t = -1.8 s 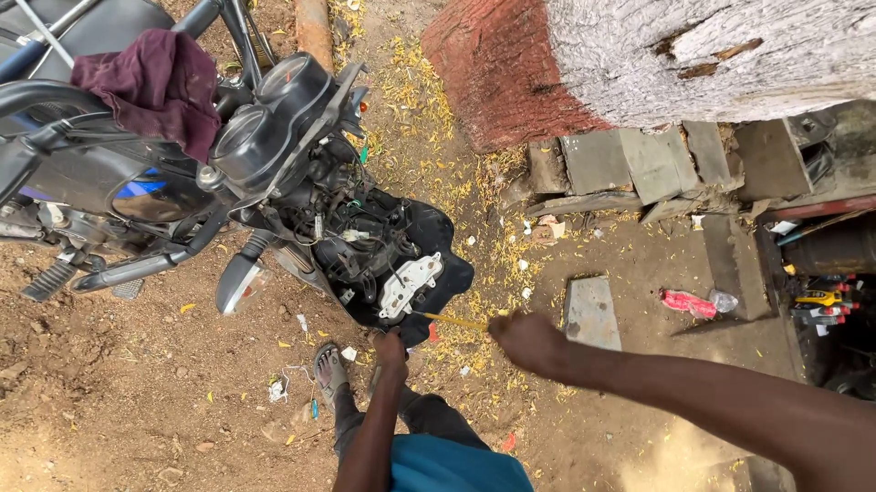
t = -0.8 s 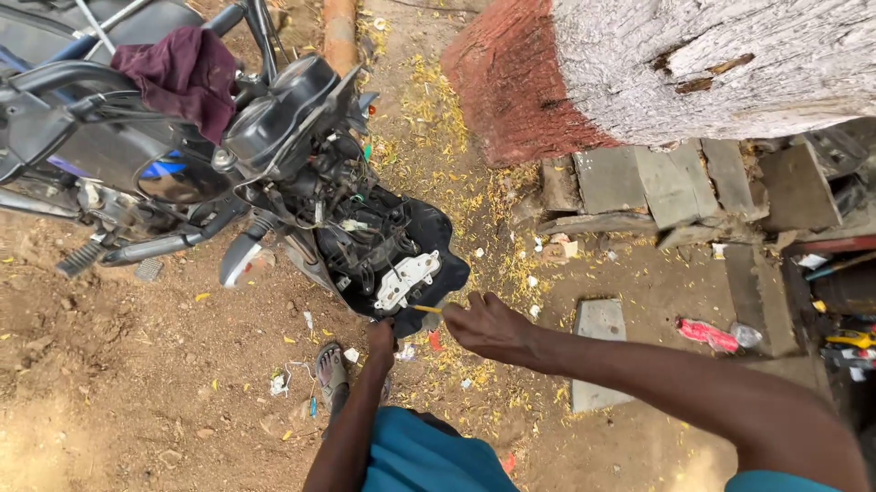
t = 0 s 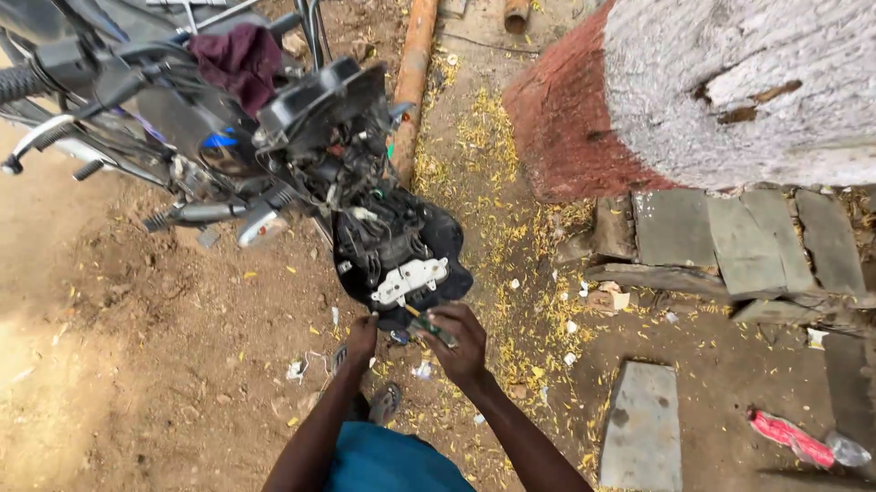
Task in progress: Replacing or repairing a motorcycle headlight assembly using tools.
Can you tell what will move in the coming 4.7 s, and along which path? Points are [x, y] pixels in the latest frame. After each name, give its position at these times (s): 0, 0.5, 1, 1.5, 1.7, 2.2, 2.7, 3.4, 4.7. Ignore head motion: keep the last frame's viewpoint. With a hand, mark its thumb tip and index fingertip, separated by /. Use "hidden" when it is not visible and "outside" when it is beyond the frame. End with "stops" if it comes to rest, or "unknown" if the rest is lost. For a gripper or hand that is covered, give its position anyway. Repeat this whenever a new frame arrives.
yellow screwdriver with green handle: [424, 323] [419, 320] [424, 316] [415, 311] [405, 311] [409, 309] [423, 312] stops
left hand: [375, 314]/[373, 318] [375, 306]/[372, 314] [376, 313]/[375, 317] [377, 320]/[376, 322] [376, 325]/[376, 326] [378, 325]/[379, 329] [373, 315]/[362, 313] [429, 316]/[428, 294] [422, 317]/[424, 298]
right hand: [419, 332]/[431, 320] [418, 326]/[425, 313] [436, 315]/[433, 311] [449, 308]/[433, 318] [413, 313]/[421, 338] [442, 306]/[436, 325] [427, 301]/[440, 307] [420, 310]/[440, 299] [432, 312]/[422, 297]

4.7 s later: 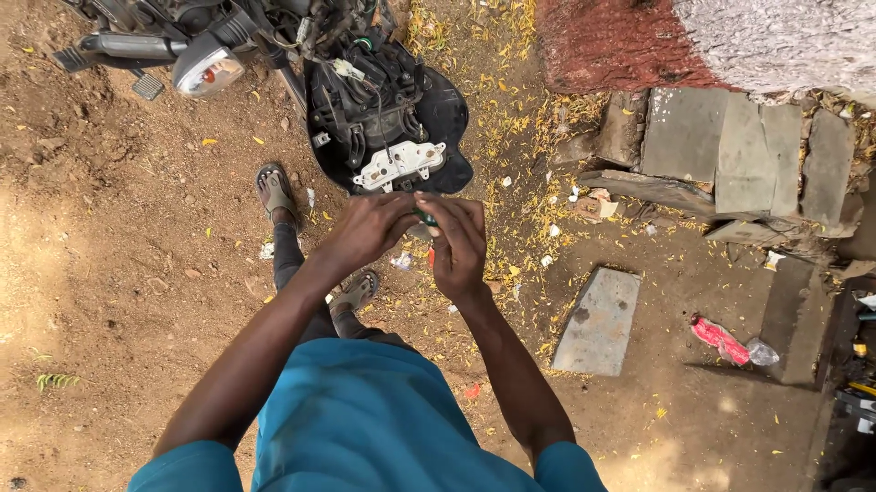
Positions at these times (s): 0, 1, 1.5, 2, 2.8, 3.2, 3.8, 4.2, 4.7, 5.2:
yellow screwdriver with green handle: [423, 215] [420, 205] [422, 209] [416, 200] [413, 214] [411, 204] [374, 205] [373, 198] [382, 202] [376, 192]
left hand: [417, 220]/[422, 197] [423, 213]/[429, 180] [422, 217]/[426, 193] [451, 229]/[444, 217] [434, 233]/[425, 226] [357, 215]/[361, 224] [361, 203]/[367, 217] [361, 205]/[365, 219] [337, 207]/[344, 220] [361, 180]/[366, 181]
right hand: [432, 220]/[422, 201] [421, 213]/[429, 192] [426, 217]/[424, 200] [450, 224]/[444, 218] [443, 221]/[446, 205] [438, 217]/[450, 219] [412, 226]/[415, 214] [409, 222]/[414, 209] [418, 215]/[423, 201] [413, 206]/[421, 207]

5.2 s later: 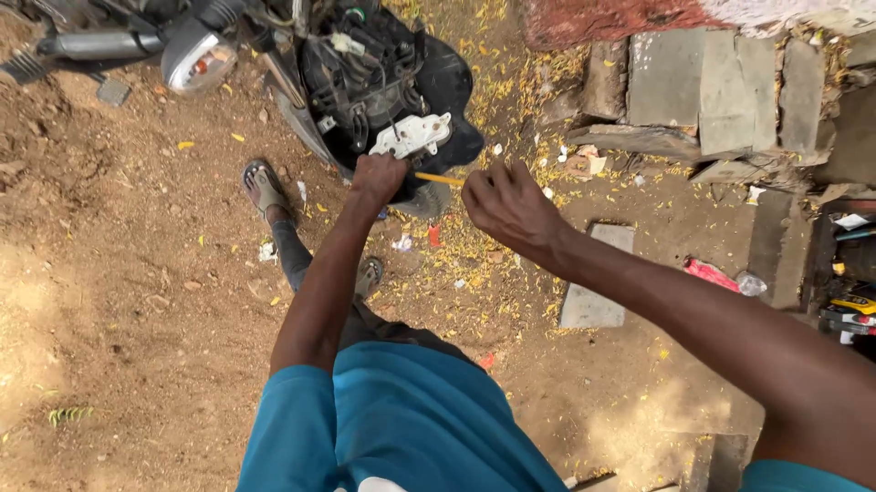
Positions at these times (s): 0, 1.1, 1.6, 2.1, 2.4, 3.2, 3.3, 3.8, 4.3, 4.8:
yellow screwdriver with green handle: [449, 180] [527, 197] [519, 187] [487, 179] [505, 157] [497, 149] [497, 150] [493, 155] [500, 151] [503, 152]
white lamp unit with clear lens: [412, 135] [412, 135] [412, 135] [412, 135] [428, 159] [430, 168] [429, 170] [443, 153] [426, 166] [410, 142]
left hand: [397, 169]/[401, 169] [364, 190]/[368, 203] [362, 179]/[380, 185] [394, 183]/[378, 182] [420, 193]/[387, 167] [419, 204]/[391, 176] [418, 205]/[390, 179] [433, 184]/[398, 175] [409, 185]/[390, 201] [376, 155]/[401, 164]
right hand: [488, 191]/[498, 190] [524, 251]/[518, 246] [499, 224]/[489, 226] [499, 209]/[500, 205] [496, 179]/[496, 169] [478, 180]/[482, 191] [477, 181]/[479, 191] [474, 183]/[478, 188] [488, 179]/[479, 189] [482, 175]/[469, 176]

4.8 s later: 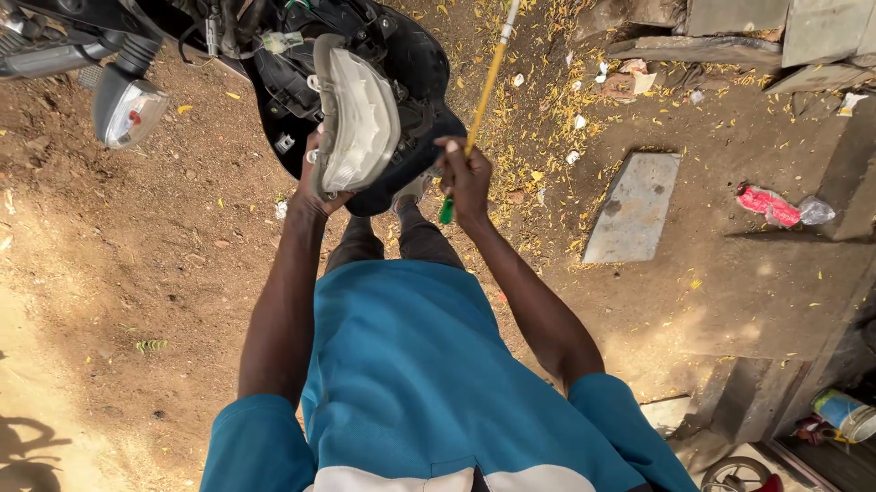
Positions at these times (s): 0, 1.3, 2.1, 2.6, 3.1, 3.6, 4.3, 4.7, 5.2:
yellow screwdriver with green handle: [479, 112] [434, 110] [412, 111] [413, 113] [426, 84] [441, 76] [420, 138] [423, 119] [415, 135]
white lamp unit with clear lens: [355, 120] [355, 130] [363, 133] [372, 130] [391, 130] [392, 123] [374, 124] [371, 113] [376, 119]
left hand: [327, 128]/[363, 130] [321, 139]/[372, 148] [333, 143]/[373, 171] [333, 135]/[382, 147] [340, 120]/[390, 142] [313, 127]/[349, 149] [308, 120]/[332, 145] [301, 118]/[331, 130] [300, 122]/[333, 142]
right hand: [453, 144]/[439, 144] [405, 134]/[394, 132] [390, 124]/[383, 110] [415, 124]/[401, 144] [443, 111]/[403, 128] [457, 98]/[403, 119] [441, 89]/[396, 117] [423, 101]/[404, 117] [422, 119]/[399, 129]

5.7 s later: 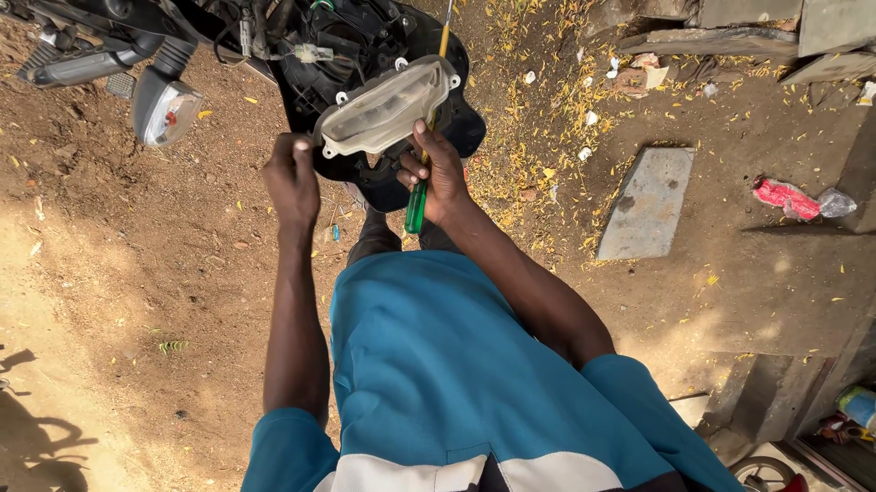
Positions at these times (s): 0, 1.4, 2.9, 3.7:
yellow screwdriver with green handle: [431, 123] [439, 161] [480, 117] [415, 57]
white lamp unit with clear lens: [385, 108] [394, 140] [293, 176] [296, 186]
left hand: [298, 135]/[315, 148] [520, 288]/[541, 272] [229, 188]/[265, 147] [232, 194]/[272, 151]
right hand: [424, 123]/[418, 132] [442, 147]/[433, 152] [500, 177]/[498, 152] [443, 88]/[431, 65]

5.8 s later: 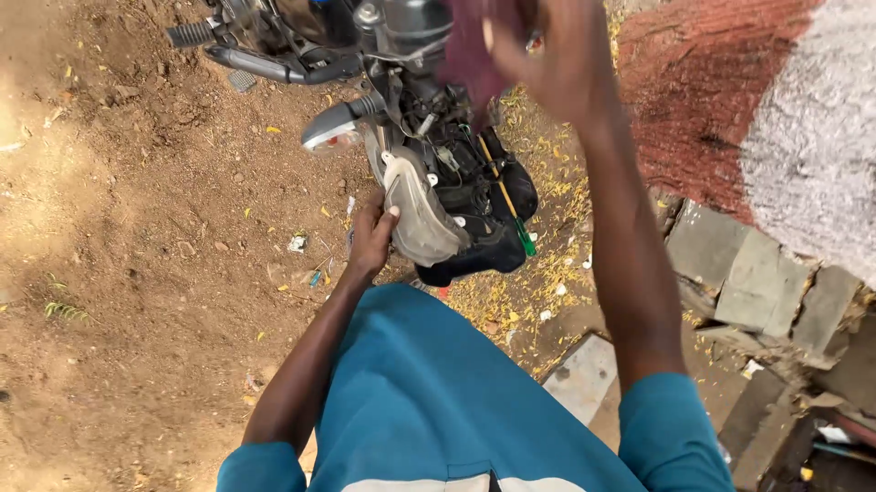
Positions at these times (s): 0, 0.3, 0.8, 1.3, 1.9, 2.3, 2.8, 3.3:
white lamp unit with clear lens: [420, 209] [415, 220] [444, 210] [487, 229] [494, 225] [473, 202] [464, 189] [474, 203]
maroon cloth rag: [479, 48] [437, 166] [509, 237] [521, 222] [537, 213] [524, 227] [500, 187] [526, 247]
left hand: [396, 210]/[394, 188] [411, 208]/[409, 192] [426, 211]/[414, 196] [468, 232]/[463, 216] [487, 250]/[462, 219] [469, 222]/[445, 221] [468, 233]/[441, 213] [479, 228]/[442, 212]
right hand: [489, 25]/[505, 19] [442, 219]/[438, 189] [505, 255]/[501, 241] [503, 227]/[513, 206] [532, 211]/[525, 200] [547, 221]/[538, 212] [477, 230]/[487, 202] [550, 237]/[534, 229]

